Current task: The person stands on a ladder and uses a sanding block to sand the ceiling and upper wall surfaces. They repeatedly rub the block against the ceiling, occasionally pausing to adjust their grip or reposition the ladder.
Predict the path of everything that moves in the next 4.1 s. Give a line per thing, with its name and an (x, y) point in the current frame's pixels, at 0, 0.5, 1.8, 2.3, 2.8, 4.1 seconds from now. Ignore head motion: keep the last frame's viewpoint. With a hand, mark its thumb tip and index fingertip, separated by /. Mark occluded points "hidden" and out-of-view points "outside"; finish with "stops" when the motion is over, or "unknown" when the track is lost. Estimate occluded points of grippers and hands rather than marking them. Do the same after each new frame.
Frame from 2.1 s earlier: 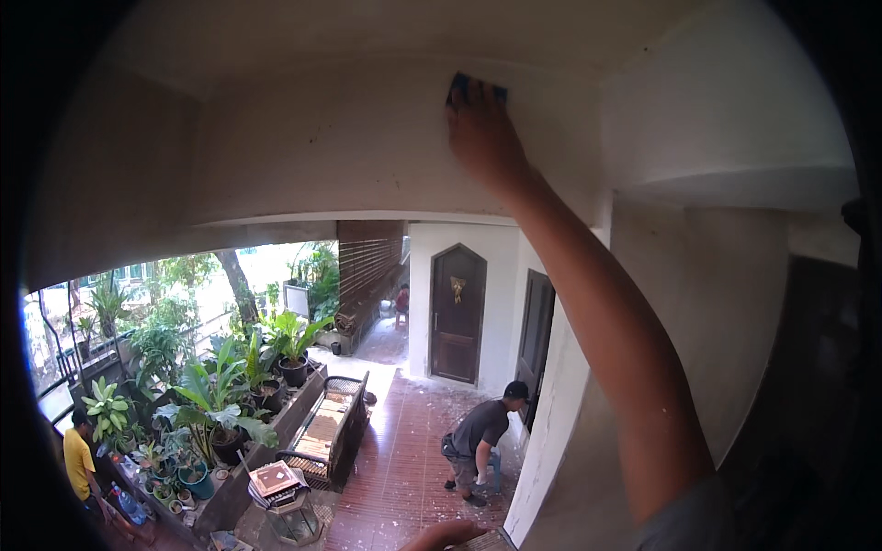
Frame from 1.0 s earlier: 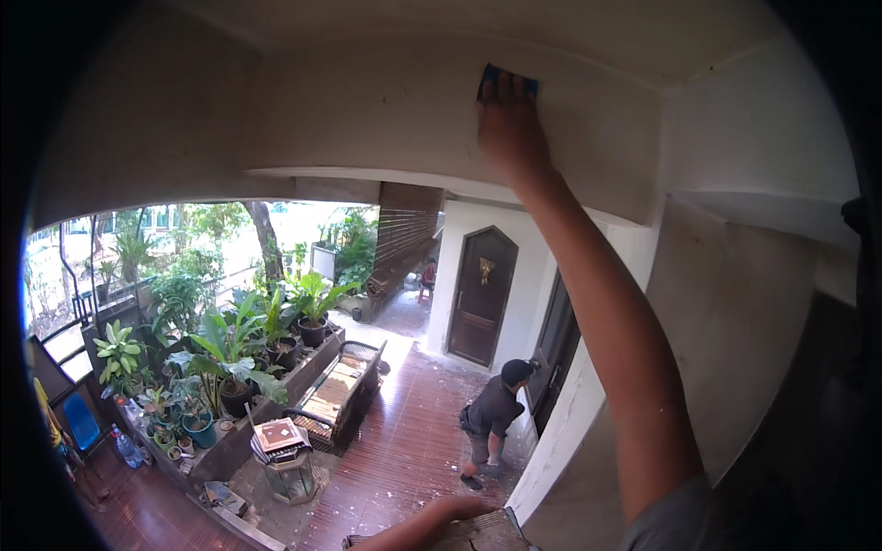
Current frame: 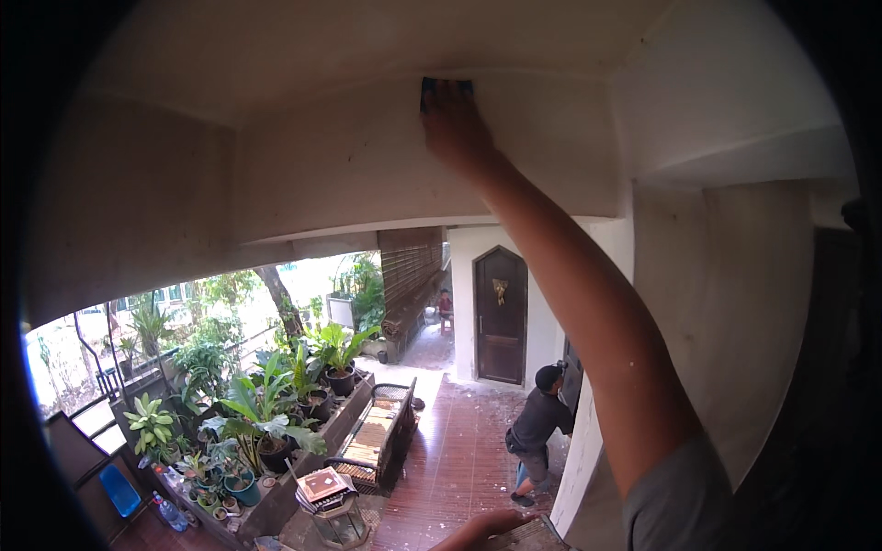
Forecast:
dark blue and brown sanding block: (446, 95) (434, 132) (412, 169) (422, 181) (410, 178) (454, 178)
right hand: (424, 124)/(432, 99) (409, 143)/(417, 117) (395, 198)/(397, 169) (407, 217)/(405, 190) (405, 214)/(404, 184) (442, 209)/(435, 181)

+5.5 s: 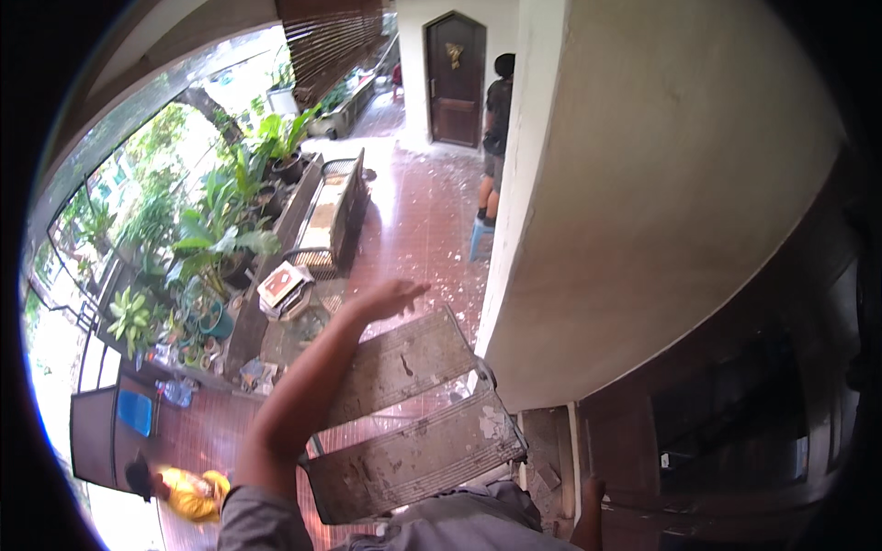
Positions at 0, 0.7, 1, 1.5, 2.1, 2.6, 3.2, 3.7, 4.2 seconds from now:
dark blue and brown sanding block: hidden (535, 359) (536, 390) (536, 433) (535, 474) hidden hidden hidden hidden
left hand: (426, 285)/(417, 299) (345, 356)/(331, 360) (348, 352)/(332, 359) (337, 357)/(326, 360) (319, 356)/(315, 357) (341, 355)/(333, 364) (364, 350)/(352, 356) stops
right hand: (581, 474)/(592, 477) (545, 350)/(533, 354) (554, 384)/(552, 391) (547, 425)/(549, 433) (544, 464)/(550, 472) (521, 378)/(540, 382) (535, 359)/(539, 355) (550, 359)/(555, 354) (553, 362)/(558, 360)

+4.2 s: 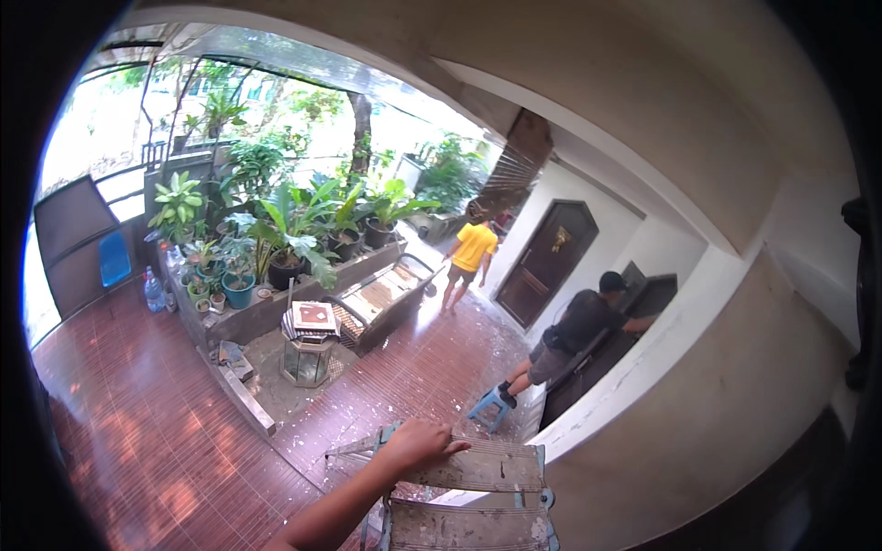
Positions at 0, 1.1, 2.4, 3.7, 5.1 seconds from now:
dark blue and brown sanding block: hidden (519, 460) (506, 472) (512, 53) (463, 37)
left hand: (468, 445)/(439, 442) (504, 461)/(503, 455) (382, 530)/(366, 513) outside/(413, 538) (392, 548)/(416, 533)
right hand: (538, 522)/(540, 523) (532, 459)/(531, 457) (514, 482)/(503, 466) (517, 73)/(509, 39) (442, 52)/(450, 35)

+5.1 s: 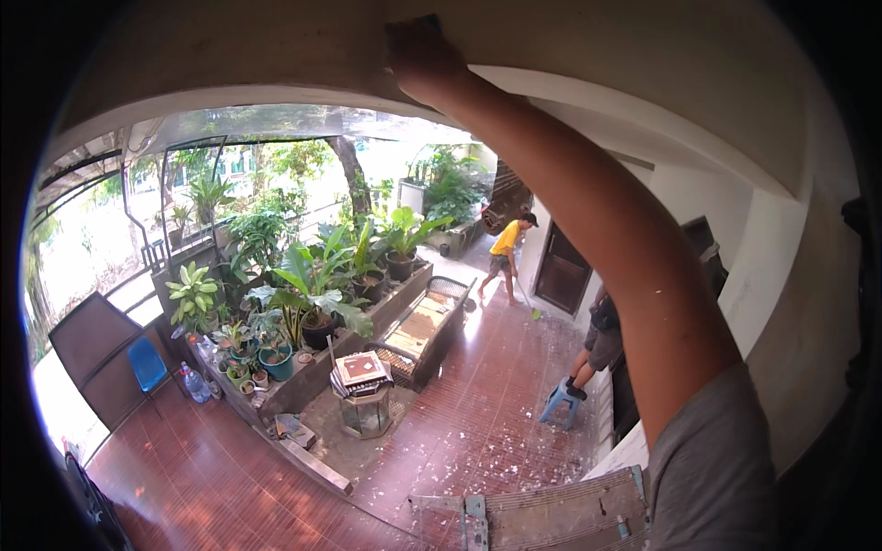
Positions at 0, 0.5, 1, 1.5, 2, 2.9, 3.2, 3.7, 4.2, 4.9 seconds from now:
dark blue and brown sanding block: (413, 37) (423, 47) (414, 29) (421, 43) (407, 44) (607, 543) (597, 523) (592, 542) (601, 542) (627, 540)
left hand: outside outside outside outside outside outside/(547, 548) outside/(553, 533) outside/(553, 534) outside/(566, 539) outside
right hand: (396, 62)/(397, 41) (403, 51)/(397, 27) (396, 50)/(398, 43) (393, 54)/(392, 28) (382, 56)/(383, 54) (618, 539)/(615, 543) (609, 521)/(606, 530) (589, 540)/(594, 542) (614, 535)/(617, 534) (648, 534)/(640, 524)

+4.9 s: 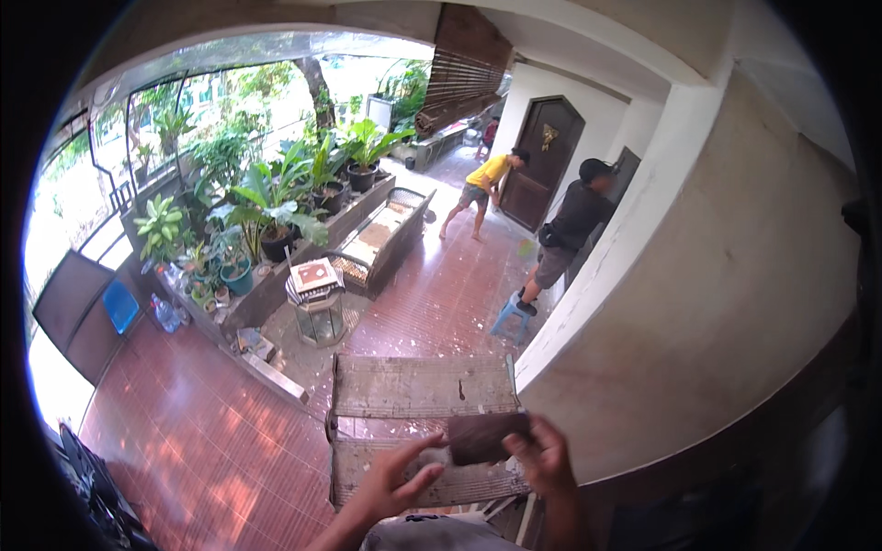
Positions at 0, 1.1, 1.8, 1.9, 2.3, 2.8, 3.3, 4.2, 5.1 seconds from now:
dark blue and brown sanding block: (487, 438) (442, 413) outside outside outside outside outside outside outside
left hand: (442, 468)/(437, 442) (414, 453)/(394, 419) (364, 468)/(355, 424) (361, 467)/(356, 423) (418, 459)/(426, 413) (427, 436)/(412, 393) stops
right hand: (512, 437)/(508, 424) (453, 429)/(448, 417) outside outside outside outside outside outside outside

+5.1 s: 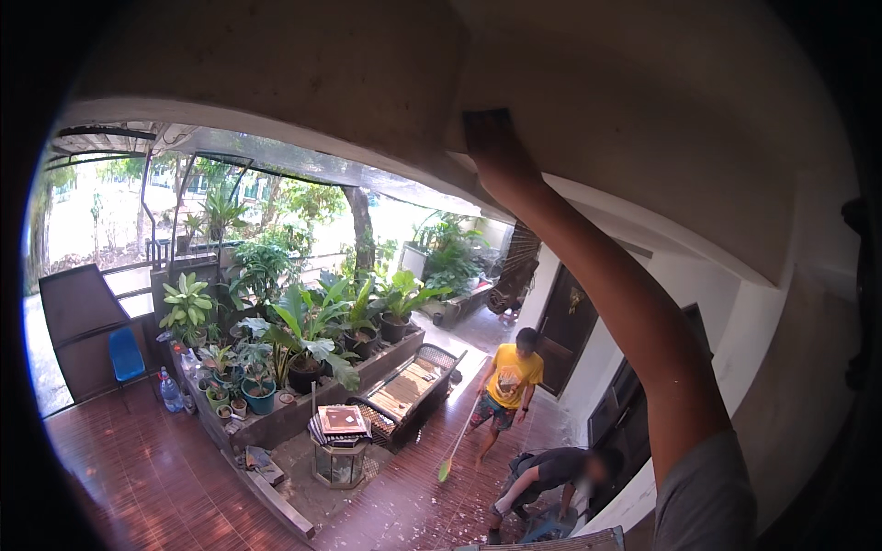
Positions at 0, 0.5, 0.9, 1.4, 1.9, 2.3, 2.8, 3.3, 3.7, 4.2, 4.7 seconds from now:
dark blue and brown sanding block: (487, 128) (481, 109) (482, 379) (526, 500) (535, 513) (541, 512) (536, 523) (524, 497) (627, 223) (583, 157) (582, 141)
left hand: outside outside outside outside outside outside outside outside outside outside (549, 525)/(513, 545)
right hand: (477, 132)/(468, 105) (467, 115)/(466, 98) (482, 399)/(478, 384) (539, 496)/(527, 494) (544, 514)/(532, 509) (554, 511)/(538, 505) (556, 520)/(541, 514) (536, 512)/(530, 504) (627, 267)/(632, 236) (571, 177)/(577, 154) (574, 164)/(581, 139)

